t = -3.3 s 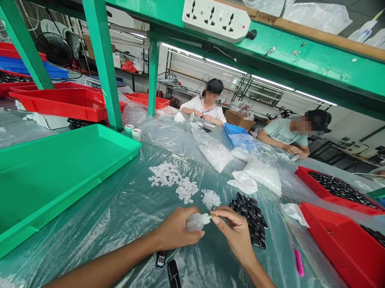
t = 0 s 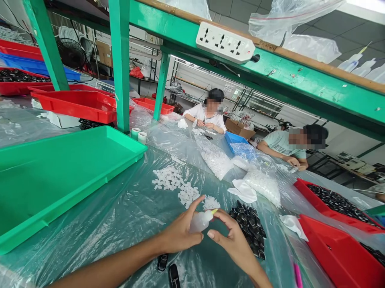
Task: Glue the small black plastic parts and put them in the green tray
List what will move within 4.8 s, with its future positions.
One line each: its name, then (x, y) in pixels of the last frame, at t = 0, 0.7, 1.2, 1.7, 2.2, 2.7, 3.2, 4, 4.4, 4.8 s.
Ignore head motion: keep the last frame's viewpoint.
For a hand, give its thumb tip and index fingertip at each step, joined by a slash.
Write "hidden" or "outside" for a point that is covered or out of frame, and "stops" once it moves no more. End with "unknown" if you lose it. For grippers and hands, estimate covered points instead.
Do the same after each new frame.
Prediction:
translucent glue bottle with yellow nozzle: (201, 221) (221, 228) (216, 233) (216, 233) (216, 233) (216, 233) (216, 233) (216, 233) (216, 233) (221, 233)
small black plastic part: hidden (185, 233) (187, 231) (198, 231) (201, 239) (205, 245) (207, 243) (198, 226) (197, 218) (200, 221)
left hand: (209, 235)/(206, 199) (185, 219)/(185, 222) (185, 234)/(191, 234) (195, 233)/(202, 234) (200, 243)/(208, 242) (201, 250)/(207, 244) (203, 249)/(209, 243) (202, 231)/(204, 231) (202, 224)/(202, 221) (206, 229)/(205, 225)
right hand: (209, 230)/(207, 216) (220, 232)/(221, 220) (215, 239)/(215, 226) (216, 259)/(214, 250) (211, 249)/(205, 250) (210, 248)/(207, 260) (215, 245)/(211, 254) (210, 260)/(205, 262) (231, 244)/(226, 237) (217, 241)/(218, 224)

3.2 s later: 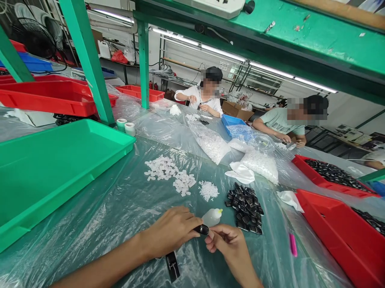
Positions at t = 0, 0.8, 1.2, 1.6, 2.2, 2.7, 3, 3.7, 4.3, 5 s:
translucent glue bottle with yellow nozzle: (211, 218) (211, 218) (211, 218) (215, 218) (236, 212) (232, 215) (232, 216) (235, 218) stops
small black plastic part: (201, 230) (191, 214) (190, 206) (192, 210) (193, 210) (194, 213) (195, 215) (195, 216) (196, 218) (196, 219)
left hand: (198, 235)/(204, 229) (195, 219)/(198, 218) (195, 212)/(195, 209) (199, 217)/(198, 213) (199, 216)/(199, 212) (199, 221)/(200, 216) (200, 222)/(200, 217) (200, 222)/(201, 218) (201, 225)/(205, 221) (201, 226)/(205, 219)
right hand: (209, 231)/(206, 239) (206, 244)/(201, 246) (226, 227)/(222, 220) (212, 225)/(213, 209) (243, 213)/(236, 206) (239, 212)/(232, 207) (239, 213)/(232, 208) (241, 216)/(233, 211) (242, 219)/(233, 212) (243, 220)/(234, 212)

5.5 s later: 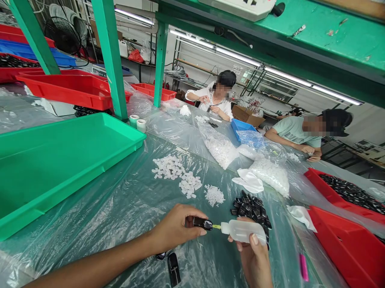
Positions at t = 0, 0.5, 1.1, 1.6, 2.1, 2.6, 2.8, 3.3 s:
translucent glue bottle with yellow nozzle: (244, 231) (244, 232) (245, 231) (244, 230) (244, 229) (245, 220) (232, 223) (221, 225)
small black plastic part: (203, 223) (203, 223) (204, 223) (204, 223) (204, 223) (200, 209) (199, 204) (195, 204)
left hand: (208, 231)/(213, 225) (209, 229)/(211, 224) (206, 230)/(211, 221) (208, 230)/(211, 220) (208, 230)/(212, 219) (203, 212)/(206, 205) (202, 206)/(204, 202) (198, 197)/(201, 199)
right hand: (252, 233)/(242, 222) (252, 233)/(243, 219) (253, 232)/(243, 220) (253, 231)/(242, 220) (253, 231)/(242, 220) (251, 225)/(243, 213) (226, 227)/(229, 214) (228, 242)/(234, 253)

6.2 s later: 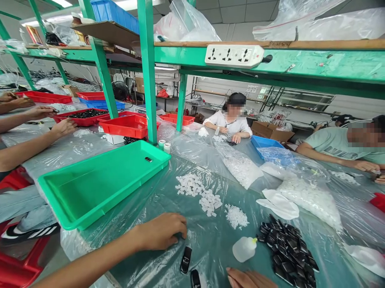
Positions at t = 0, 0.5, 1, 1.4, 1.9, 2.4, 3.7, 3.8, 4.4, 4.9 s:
translucent glue bottle with yellow nozzle: (244, 249) (244, 249) (244, 249) (244, 249) (244, 249) (244, 249) (254, 251) (260, 248) (263, 255) (265, 258)
small black plastic part: (186, 259) (196, 245) (236, 254) (238, 256) (229, 254) (227, 254) (220, 234) (219, 234) (218, 232) (219, 237)
left hand: (176, 241)/(190, 241) (195, 249)/(202, 248) (237, 257)/(242, 260) (231, 237)/(242, 245) (233, 257)/(243, 255) (231, 255)/(243, 250) (226, 239)/(229, 228) (225, 238)/(228, 227) (224, 237)/(228, 225) (223, 241)/(230, 227)

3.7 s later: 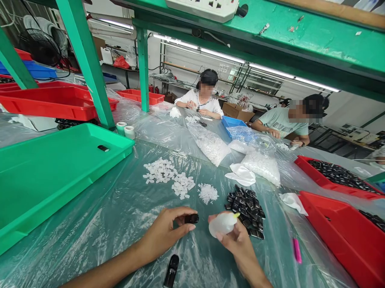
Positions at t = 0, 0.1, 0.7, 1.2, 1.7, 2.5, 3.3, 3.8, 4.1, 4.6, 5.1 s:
translucent glue bottle with yellow nozzle: (223, 224) (227, 220) (229, 225) (231, 227) stops
left hand: (196, 224)/(200, 210) (196, 223)/(199, 211) (195, 222)/(199, 208) (194, 226)/(201, 210) (195, 229)/(202, 212) (195, 230)/(203, 213) (196, 231)/(201, 221) (196, 225)/(201, 221) (194, 228)/(200, 221) (193, 228)/(199, 218) (194, 228)/(200, 217)
right hand: (218, 231)/(218, 216) (229, 227)/(222, 214) (234, 219)/(225, 217) (233, 226)/(228, 219) (234, 230)/(229, 219) stops

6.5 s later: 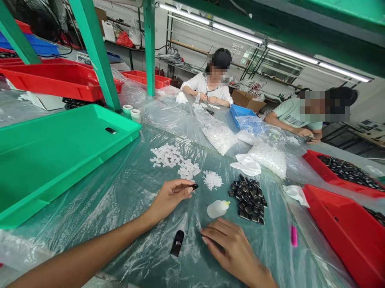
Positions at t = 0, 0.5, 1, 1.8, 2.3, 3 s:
small black plastic part: (192, 187) (190, 186) (198, 197) (194, 198) (197, 210) (201, 215)
left hand: (192, 189)/(196, 185) (191, 190)/(194, 185) (198, 205)/(200, 193) (195, 199)/(199, 195) (202, 212)/(204, 207) (204, 218)/(210, 213)
right hand: (208, 241)/(201, 239) outside outside (198, 227)/(195, 224) (216, 217)/(213, 213) (211, 217)/(210, 212)

